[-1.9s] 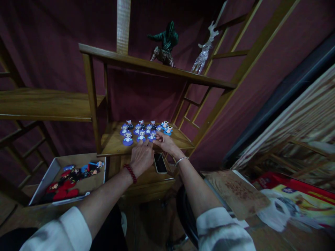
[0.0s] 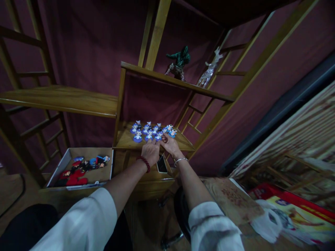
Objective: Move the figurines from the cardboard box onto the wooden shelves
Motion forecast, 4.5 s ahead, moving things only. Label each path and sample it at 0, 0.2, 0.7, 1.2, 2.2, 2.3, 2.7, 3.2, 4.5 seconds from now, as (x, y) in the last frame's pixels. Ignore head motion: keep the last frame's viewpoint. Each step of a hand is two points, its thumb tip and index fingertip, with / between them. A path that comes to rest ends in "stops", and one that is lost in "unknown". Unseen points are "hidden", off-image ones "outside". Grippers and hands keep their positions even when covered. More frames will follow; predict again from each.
left hand: (156, 151)/(160, 145) (156, 153)/(160, 145) (154, 153)/(159, 147) (155, 153)/(160, 147) (152, 158)/(158, 149) (150, 162)/(157, 150) (140, 169)/(147, 160) (111, 179)/(118, 170) (65, 172)/(70, 168)
right hand: (159, 141)/(159, 135) (158, 142)/(160, 135) (156, 140)/(160, 135) (157, 140)/(160, 137) (166, 146)/(167, 142) (163, 152)/(163, 147) (144, 165)/(142, 160) (116, 173)/(114, 169) (96, 168)/(92, 167)

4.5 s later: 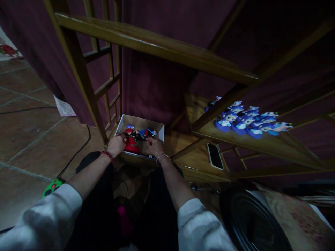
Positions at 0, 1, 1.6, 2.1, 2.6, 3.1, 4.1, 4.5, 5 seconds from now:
left hand: (124, 140)/(127, 137) (123, 139)/(127, 136) (125, 140)/(127, 137) (124, 143)/(130, 136) (124, 141)/(130, 134) (127, 138)/(128, 136) (124, 140)/(123, 140) (126, 136)/(124, 135) (128, 130)/(127, 131)
right hand: (148, 143)/(144, 140) (140, 147)/(137, 145) (141, 147)/(138, 145) (142, 149)/(141, 147) (147, 150)/(145, 148) (144, 147)/(142, 145) stops

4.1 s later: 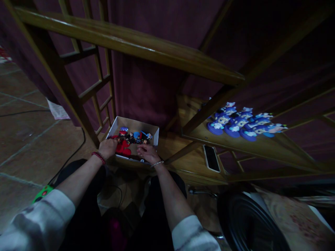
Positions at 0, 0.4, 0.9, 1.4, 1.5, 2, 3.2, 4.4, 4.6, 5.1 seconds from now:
black figurine with dark round base: (118, 139) (118, 138) (118, 135) (131, 140) (134, 142) (142, 151) (138, 152) (138, 147) stops
left hand: (116, 144)/(116, 143) (118, 140)/(117, 139) (120, 133)/(119, 134) unknown
right hand: (138, 149)/(136, 148) (137, 150)/(136, 148) (137, 149)/(136, 148) (139, 152)/(137, 150) (141, 153)/(138, 152) (145, 158)/(141, 154) (143, 151)/(140, 147) (142, 144)/(141, 139) (141, 144)/(139, 139) (140, 143)/(138, 141)

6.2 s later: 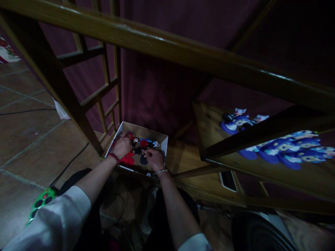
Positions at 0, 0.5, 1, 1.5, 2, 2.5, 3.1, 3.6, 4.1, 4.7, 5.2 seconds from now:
left hand: (130, 141)/(133, 138) (129, 140)/(131, 138) (137, 145)/(140, 145) (133, 149)/(138, 149) (134, 150)/(138, 148) (129, 140)/(134, 133) (127, 139)/(130, 137) (132, 136)/(132, 135) (134, 137)/(133, 134) (132, 135)/(132, 133) (132, 140)/(135, 136)
right hand: (146, 152)/(142, 154) (147, 153)/(144, 152) (154, 150)/(151, 146) (152, 148)/(152, 142) (153, 148)/(152, 142) (150, 147)/(150, 141) (151, 146)/(150, 142) (153, 146)/(151, 142) (153, 148)/(151, 145) (152, 149)/(149, 146) (147, 147)/(144, 144)

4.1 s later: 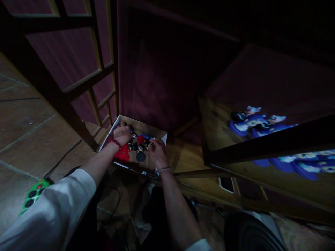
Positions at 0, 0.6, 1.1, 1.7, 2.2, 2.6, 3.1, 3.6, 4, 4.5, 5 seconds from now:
purple and white figurine: (130, 129) (130, 129) (131, 134) (134, 135) (144, 143) (150, 148) (149, 152) stops
left hand: (131, 133)/(130, 129) (128, 130)/(129, 128) (128, 135)/(132, 131) (130, 137)/(137, 128) (143, 146)/(150, 136) (145, 146)/(152, 141) (132, 137)/(136, 136) unknown
right hand: (151, 145)/(149, 141) (149, 145)/(146, 142) (144, 143)/(141, 140) (143, 140)/(141, 136) (145, 145)/(144, 141) (148, 152)/(151, 143) (148, 155)/(149, 149) (149, 157)/(149, 149) (149, 157)/(149, 150) stops

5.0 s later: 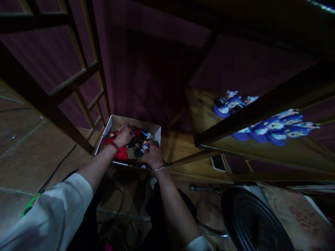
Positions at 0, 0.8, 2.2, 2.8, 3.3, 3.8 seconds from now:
figurine with light blue round base: (131, 132) (128, 127) (112, 137) (126, 154) (136, 157) (138, 157)
left hand: (134, 134)/(136, 130) (127, 127)/(127, 126) (112, 139)/(115, 132) (123, 153)/(129, 148) (134, 159)/(139, 157) (134, 158)/(137, 157)
right hand: (146, 149)/(145, 143) (145, 149)/(144, 143) (146, 152)/(146, 144) (146, 155)/(147, 148) (149, 148)/(151, 141) (151, 147)/(151, 138)

